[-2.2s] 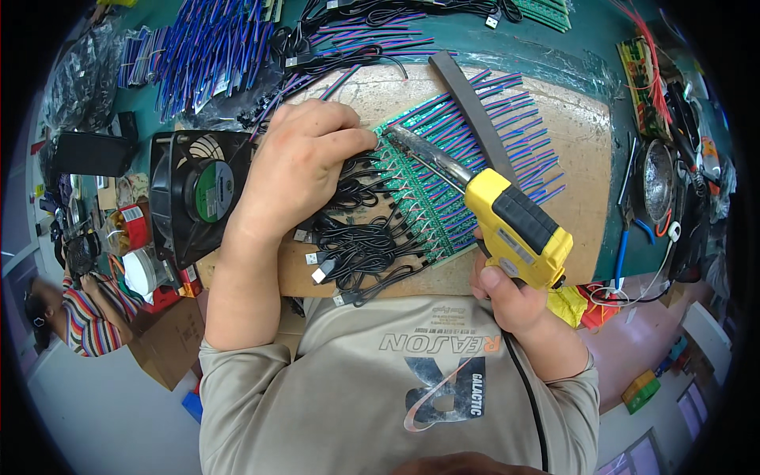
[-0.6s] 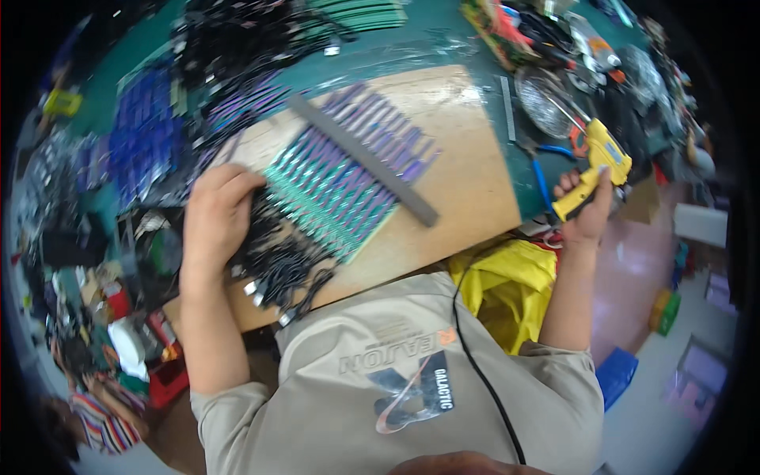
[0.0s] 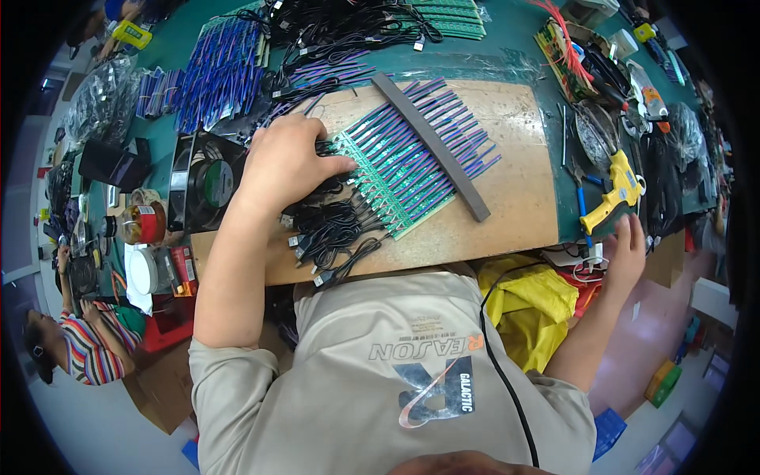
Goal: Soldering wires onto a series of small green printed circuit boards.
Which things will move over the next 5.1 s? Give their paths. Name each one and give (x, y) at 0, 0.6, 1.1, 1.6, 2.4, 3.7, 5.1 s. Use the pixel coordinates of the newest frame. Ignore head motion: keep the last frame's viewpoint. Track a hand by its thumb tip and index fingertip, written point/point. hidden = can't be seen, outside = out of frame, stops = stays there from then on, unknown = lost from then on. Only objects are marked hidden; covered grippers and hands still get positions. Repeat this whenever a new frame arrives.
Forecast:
long dark gray bar: (435, 144) (429, 128) (516, 110) (516, 110) (516, 110) (516, 110) (493, 136)
green circuit board panel with black USB cables: (376, 182) (373, 177) (380, 162) (392, 169) (392, 172) (392, 161) (263, 342)
left hand: (342, 162)/(317, 134) (342, 163)/(312, 135) (358, 141)/(347, 104) (372, 151)/(360, 114) (373, 149)/(367, 125) (377, 142)/(367, 118) (253, 344)/(251, 338)
right hand: (626, 217)/(626, 212) (442, 162)/(455, 143) (468, 135)/(480, 126) (400, 163)/(418, 149) (398, 161)/(414, 144) (418, 135)/(426, 127) (532, 151)/(523, 143)

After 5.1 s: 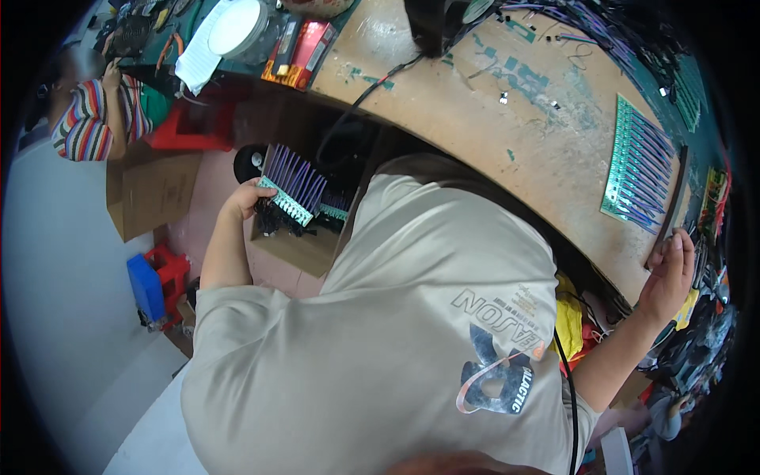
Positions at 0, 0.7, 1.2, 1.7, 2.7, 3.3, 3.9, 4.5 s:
yellow soldering gun: (688, 306) (688, 306) (688, 306) (688, 306) (688, 306) (690, 360) (670, 233) (655, 203)
long dark gray bar: (673, 208) (688, 212) (685, 213) (697, 192) (685, 156) stops
tiny black electronic component: hidden hidden hidden (488, 99) (508, 98) hidden hidden (634, 210)
left hand: (277, 192)/(278, 183) (351, 214)/(357, 209) (528, 131)/(525, 70) (477, 110)/(482, 89) (503, 93)/(497, 86) (501, 127)/(493, 116) (603, 108)/(599, 99) (622, 215)/(642, 213)
right hand: (677, 241)/(673, 228) (664, 266)/(666, 257) (660, 266)/(670, 265) (659, 235)/(670, 230) (657, 331)/(649, 330) (674, 365)/(675, 341) (655, 260)/(651, 219) (631, 215)/(641, 198)

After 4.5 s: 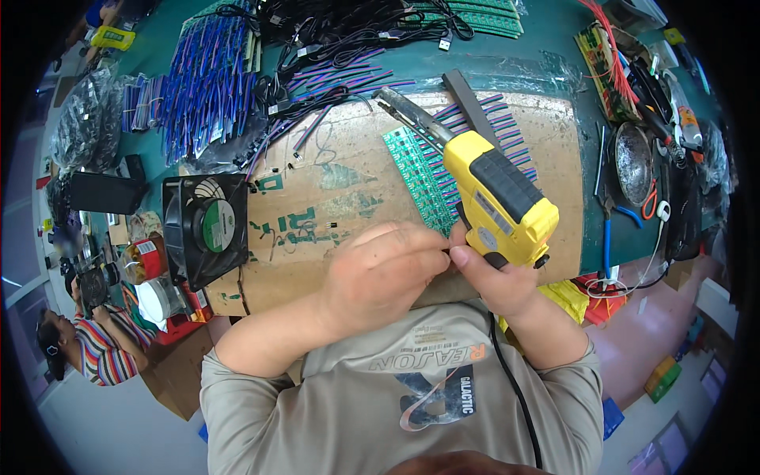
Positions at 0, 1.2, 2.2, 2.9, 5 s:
yellow soldering gun: (496, 192) (511, 221) (509, 212) (516, 214) (506, 209)
tiny black electronic component: (448, 252) (383, 141) hidden hidden hidden
left hand: (435, 268)/(445, 260) (375, 146)/(372, 142) stops
right hand: (454, 253)/(455, 227) (475, 278)/(479, 224) (478, 258)/(481, 223) stops

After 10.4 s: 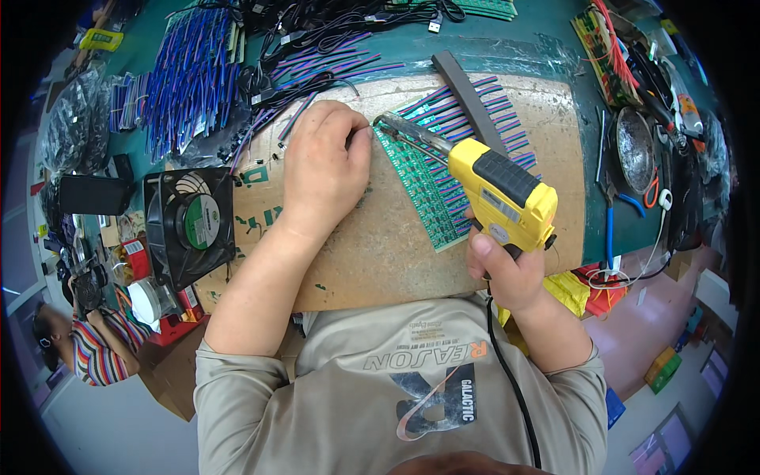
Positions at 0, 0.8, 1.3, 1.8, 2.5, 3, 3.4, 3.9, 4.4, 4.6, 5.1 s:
yellow soldering gun: (499, 190) (667, 243) (556, 250) (539, 237) (521, 204) (512, 199) (510, 206) (509, 207) (504, 205) (504, 204) (514, 204)
tiny black electronic component: hidden hidden (320, 213) (346, 196) (461, 271) hidden hidden hidden (379, 135) (378, 135) hidden
left hand: (364, 130)/(359, 127) (348, 131)/(343, 124) (291, 200)/(287, 190) (340, 205)/(340, 197) (445, 273)/(453, 266) (413, 227)/(419, 216) (370, 142)/(367, 136) stops
right hand: (473, 239)/(474, 207) (639, 242)/(641, 223) (514, 295)/(507, 231) (502, 283)/(497, 226) (466, 265)/(468, 234) (463, 258)/(467, 244) (470, 265)/(479, 257) (474, 263)/(479, 224) (477, 254)/(478, 219) (478, 252)/(480, 222) (481, 254)/(482, 214)

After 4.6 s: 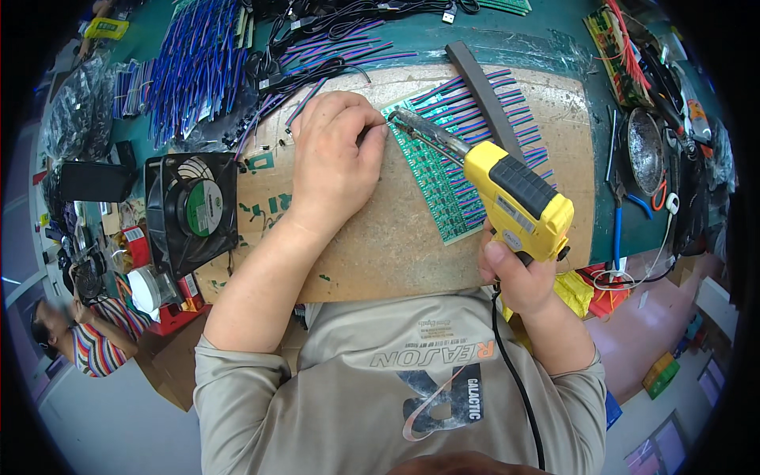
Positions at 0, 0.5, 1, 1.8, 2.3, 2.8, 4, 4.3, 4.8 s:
yellow soldering gun: (514, 198) (525, 199) (520, 199) (524, 201) (520, 200) (549, 208) (547, 205) (547, 206) (545, 215)
tiny black electronic component: hidden hidden hidden hidden hidden hidden hidden (295, 161) (378, 206)
left hand: (378, 128)/(376, 123) (378, 127)/(375, 124) (379, 129)/(377, 123) (380, 128)/(378, 122) (378, 129)/(376, 123) (381, 128)/(377, 123) (309, 152)/(306, 142) (291, 167)/(288, 155) (404, 232)/(408, 217)
right hand: (487, 247)/(490, 216) (490, 249)/(491, 207) (489, 249)/(490, 218) (494, 251)/(492, 216) (489, 247)/(491, 223) (503, 258)/(503, 199) (505, 255)/(506, 194) (505, 257)/(503, 195) (494, 265)/(501, 201)

